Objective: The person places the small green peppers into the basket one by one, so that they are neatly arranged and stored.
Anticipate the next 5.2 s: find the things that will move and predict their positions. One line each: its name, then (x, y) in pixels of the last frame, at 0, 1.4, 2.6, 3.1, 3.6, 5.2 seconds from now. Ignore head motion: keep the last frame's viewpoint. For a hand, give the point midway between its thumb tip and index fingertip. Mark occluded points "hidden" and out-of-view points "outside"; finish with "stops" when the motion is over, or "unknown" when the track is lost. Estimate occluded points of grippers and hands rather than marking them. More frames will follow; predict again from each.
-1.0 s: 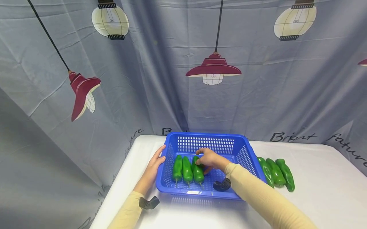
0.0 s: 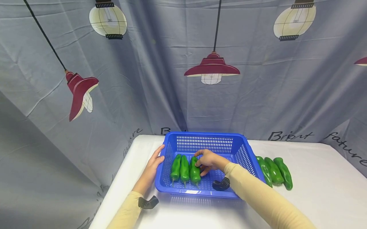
right hand: (199, 163) (231, 144) (298, 150) (299, 157) (299, 162) (294, 165)

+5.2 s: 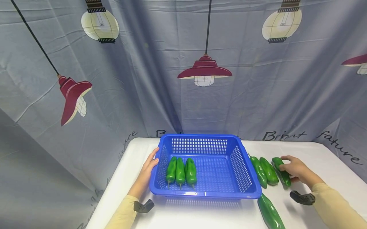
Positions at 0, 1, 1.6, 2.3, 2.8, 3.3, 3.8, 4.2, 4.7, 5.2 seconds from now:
slender green pepper: (283, 172) (279, 158) (257, 146) (234, 146) (220, 151) (209, 155) (203, 162) (202, 164) (201, 167) (200, 169)
right hand: (287, 164) (286, 149) (261, 137) (237, 136) (223, 142) (213, 148) (207, 155) (206, 158) (204, 161) (204, 162)

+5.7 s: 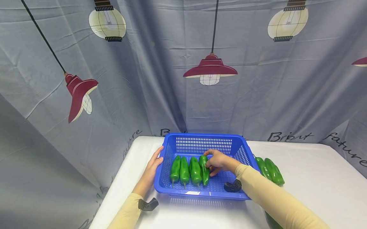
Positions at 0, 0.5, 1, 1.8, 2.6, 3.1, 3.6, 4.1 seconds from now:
right hand: (209, 163) (210, 160) (229, 142) (278, 141) (292, 158) (289, 165) (284, 165) (280, 165)

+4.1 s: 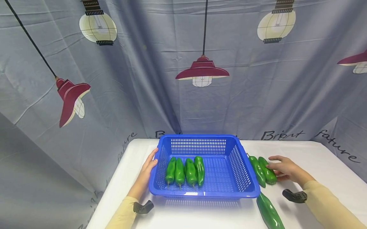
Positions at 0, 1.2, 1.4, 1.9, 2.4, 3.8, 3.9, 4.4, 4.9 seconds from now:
plump green pepper: (267, 170) (266, 171) (268, 167) (270, 160) (262, 150) (223, 150) (221, 151) (213, 158) (212, 163)
right hand: (273, 163) (269, 162) (272, 160) (275, 152) (267, 142) (225, 143) (222, 144) (214, 151) (213, 156)

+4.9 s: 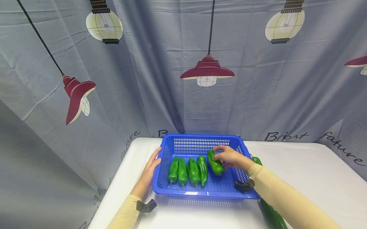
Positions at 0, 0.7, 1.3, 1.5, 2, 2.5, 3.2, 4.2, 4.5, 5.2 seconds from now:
plump green pepper: (215, 163) (214, 169) (213, 172) stops
pointed green pepper: (257, 162) (257, 162) (257, 162) (257, 162) (257, 162) (257, 162) (257, 162) (265, 173) (264, 173) (263, 165)
right hand: (217, 156) (215, 162) (215, 163) (217, 161) (235, 142) (266, 141) (277, 150) (264, 162) (262, 163) (264, 155)

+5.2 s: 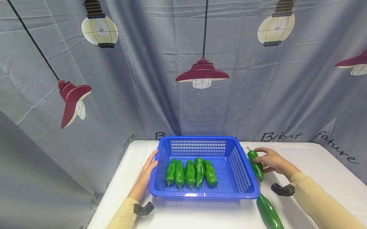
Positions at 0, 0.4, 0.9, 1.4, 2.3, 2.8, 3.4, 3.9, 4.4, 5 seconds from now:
pointed green pepper: (256, 165) (257, 157) (252, 150) (239, 150) (219, 165) (220, 171) (219, 175) stops
right hand: (260, 155) (260, 148) (256, 141) (241, 140) (221, 156) (221, 162) (222, 163) (230, 151) (261, 149) (280, 166)

